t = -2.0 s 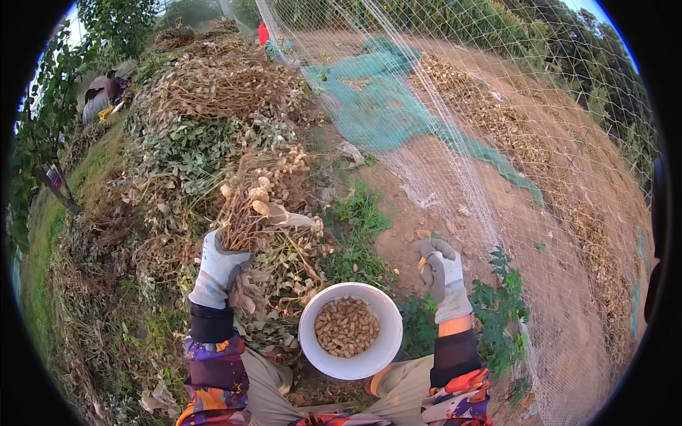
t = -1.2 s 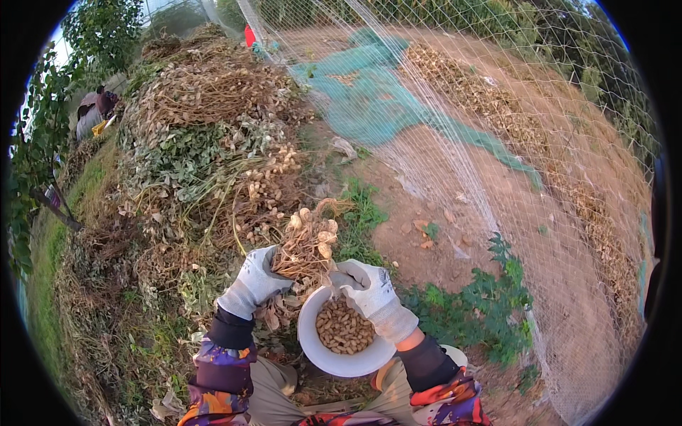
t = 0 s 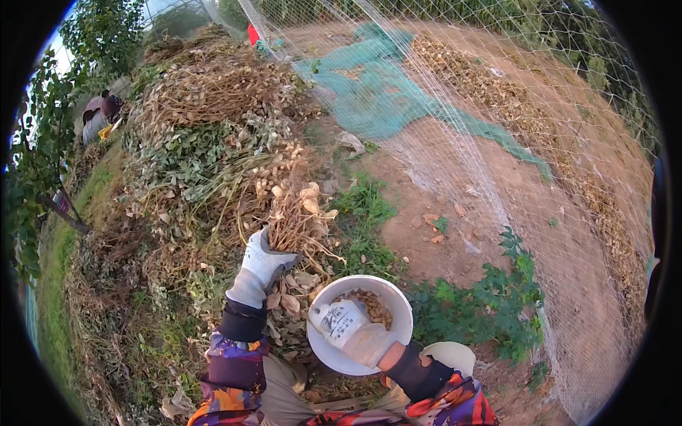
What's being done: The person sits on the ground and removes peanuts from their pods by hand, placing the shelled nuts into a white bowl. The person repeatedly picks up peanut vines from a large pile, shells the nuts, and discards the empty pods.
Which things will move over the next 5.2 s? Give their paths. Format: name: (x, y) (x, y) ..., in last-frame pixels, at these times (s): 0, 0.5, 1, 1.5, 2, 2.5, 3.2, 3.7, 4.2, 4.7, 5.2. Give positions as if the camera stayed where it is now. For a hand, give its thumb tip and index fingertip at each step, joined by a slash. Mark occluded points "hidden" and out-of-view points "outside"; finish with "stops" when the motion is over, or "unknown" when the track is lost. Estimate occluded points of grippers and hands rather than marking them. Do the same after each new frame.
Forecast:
bushy peanut vine bunch: (290, 226) (284, 246) (295, 271) (326, 283) (344, 283) (350, 289) (346, 273) (323, 258) (330, 276) (335, 289) (338, 287)
left hand: (299, 255)/(292, 228) (284, 281)/(278, 241) (288, 290)/(299, 251) (313, 318)/(326, 288) (330, 303)/(328, 288) (330, 312)/(339, 288) (333, 297)/(323, 281) (310, 286)/(304, 268) (319, 293)/(316, 278) (317, 306)/(319, 288) (319, 299)/(316, 286)
right hand: (325, 330)/(316, 321) (378, 287)/(382, 233) (309, 310)/(311, 245) (360, 286)/(343, 266) (362, 296)/(360, 284) (356, 282)/(346, 271) (365, 252)/(352, 243) (383, 291)/(389, 284) (365, 279)/(365, 234) (365, 313)/(353, 262) (353, 296)/(360, 272)

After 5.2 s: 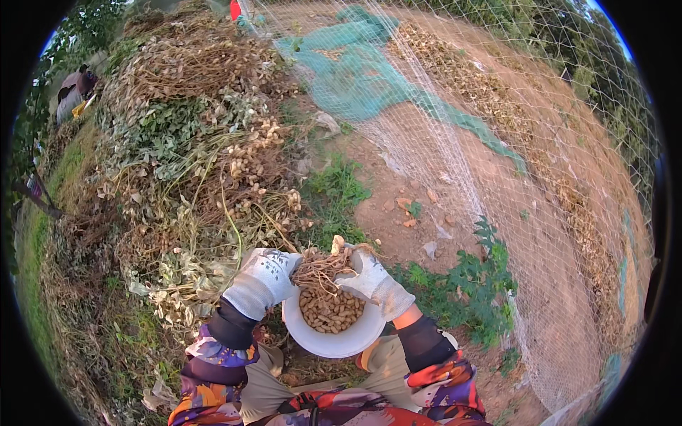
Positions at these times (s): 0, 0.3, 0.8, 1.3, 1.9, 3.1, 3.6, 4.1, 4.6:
left hand: (298, 282)/(294, 268) (301, 282)/(294, 270) (296, 296)/(295, 283) (291, 291)/(294, 284) (287, 291)/(287, 276) (300, 276)/(304, 250) (296, 283)/(302, 261) (294, 283)/(298, 260) (291, 285)/(296, 266)
right hand: (332, 279)/(339, 254) (331, 280)/(338, 260) (348, 275)/(351, 267) (344, 285)/(344, 273) (361, 267)/(365, 253) (332, 278)/(326, 239) (321, 276)/(315, 247) (327, 271)/(314, 249) (325, 275)/(318, 256)

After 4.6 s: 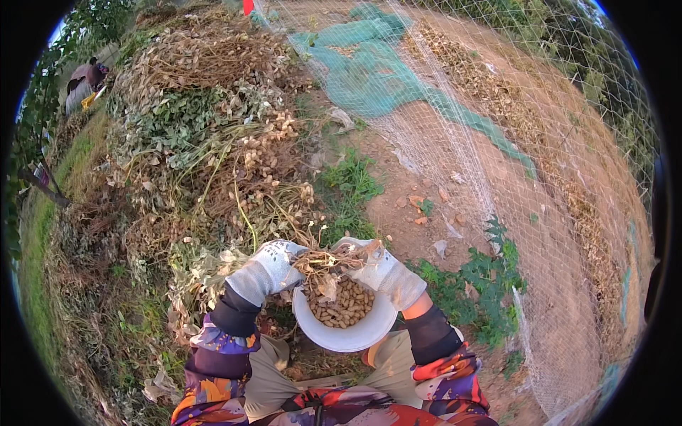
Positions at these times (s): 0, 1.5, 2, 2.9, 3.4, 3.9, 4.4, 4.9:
bushy peanut vine bunch: (320, 264) (309, 241) (302, 225) (303, 232) (314, 241) (312, 255) (334, 263) (332, 262)
left hand: (304, 275)/(310, 257) (292, 261)/(289, 246) (305, 256)/(300, 231) (301, 263)/(297, 236) (310, 265)/(301, 234) (317, 282)/(324, 250) (325, 281)/(327, 255) (329, 281)/(334, 252)
right hand: (338, 267)/(331, 248) (342, 269)/(341, 252) (328, 279)/(321, 258) (320, 266)/(317, 260) (320, 273)/(326, 263) (326, 267)/(321, 260) (341, 276)/(339, 275) (337, 270)/(336, 252)

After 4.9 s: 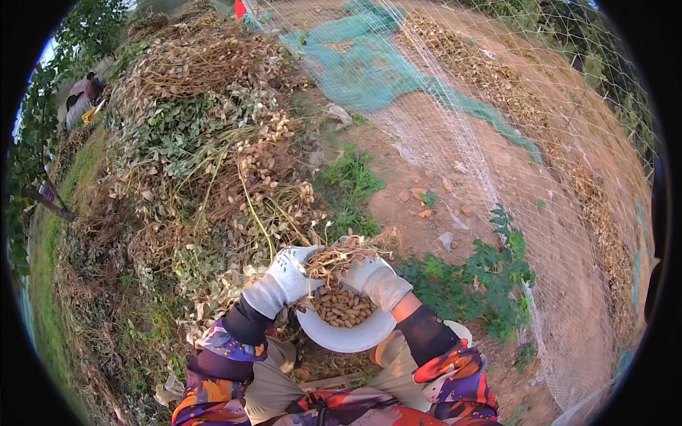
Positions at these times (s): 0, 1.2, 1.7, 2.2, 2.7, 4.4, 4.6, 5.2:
bushy peanut vine bunch: (330, 262) (333, 268) (315, 241) (307, 245) (310, 246) (270, 226) (282, 239) (281, 242)
left hand: (327, 282)/(331, 252) (327, 290)/(332, 262) (306, 273)/(314, 238) (303, 274)/(312, 247) (308, 276)/(313, 240) (267, 268)/(280, 236) (286, 279)/(293, 250) (265, 272)/(297, 240)
right hand: (336, 269)/(335, 252) (352, 279)/(351, 266) (348, 236)/(326, 246) (336, 247)/(328, 240) (349, 242)/(333, 234) (325, 259)/(329, 258) (308, 266)/(313, 260) (328, 273)/(320, 251)

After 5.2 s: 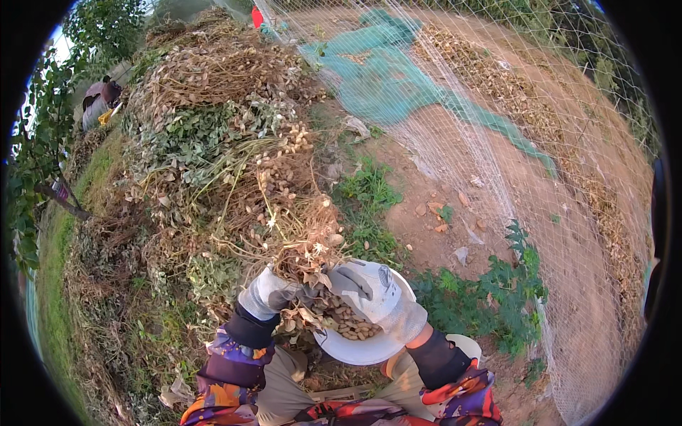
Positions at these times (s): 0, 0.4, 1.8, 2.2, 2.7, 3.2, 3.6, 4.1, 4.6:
bushy peanut vine bunch: (300, 256) (268, 253) (324, 278) (335, 278) (338, 307) (343, 314) (356, 310) (182, 242) (160, 271)
left hand: (284, 285)/(316, 254) (273, 265)/(293, 251) (308, 306)/(317, 276) (324, 295)/(324, 262) (316, 308)/(342, 282) (326, 311)/(352, 295) (340, 307)/(357, 284) (174, 243)/(182, 225) (178, 284)/(169, 275)
right hand: (346, 288)/(338, 265) (431, 224)/(418, 255) (370, 277)/(364, 243) (375, 270)/(371, 250) (385, 256)/(373, 254) (346, 277)/(347, 280) (378, 237)/(377, 254) (367, 274)/(370, 265) (367, 284)/(369, 271)

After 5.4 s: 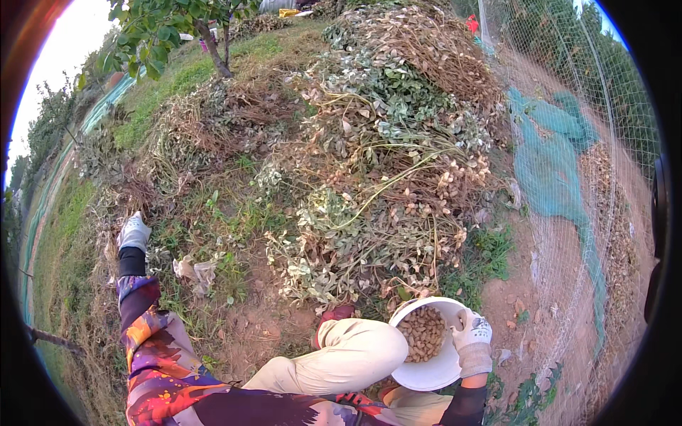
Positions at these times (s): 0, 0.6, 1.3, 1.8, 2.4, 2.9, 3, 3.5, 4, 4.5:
white bucket of peanuts: (428, 344) (439, 333) (444, 330) (440, 331) (440, 333) (447, 339) (451, 341) (445, 349) stops
thin peanut vine with long root: hidden hidden hidden hidden (410, 284) (410, 286) (427, 258) (491, 269) (512, 307) (492, 299)
left hand: (147, 230)/(139, 215) (433, 232)/(431, 220) (398, 214)/(404, 188) (411, 273)/(425, 258) (394, 263)/(406, 239) (393, 286)/(397, 281) (408, 265)/(414, 256) (475, 272)/(491, 258) (487, 306)/(505, 290) (472, 295)/(488, 284)
right hand: (454, 328)/(461, 317) (449, 337)/(457, 329) (442, 345)/(451, 329) (433, 343)/(438, 327) (427, 345)/(436, 331) (436, 338)/(446, 328) (441, 337)/(452, 327) (509, 318)/(535, 296) (545, 347)/(544, 304) (498, 333)/(519, 300)

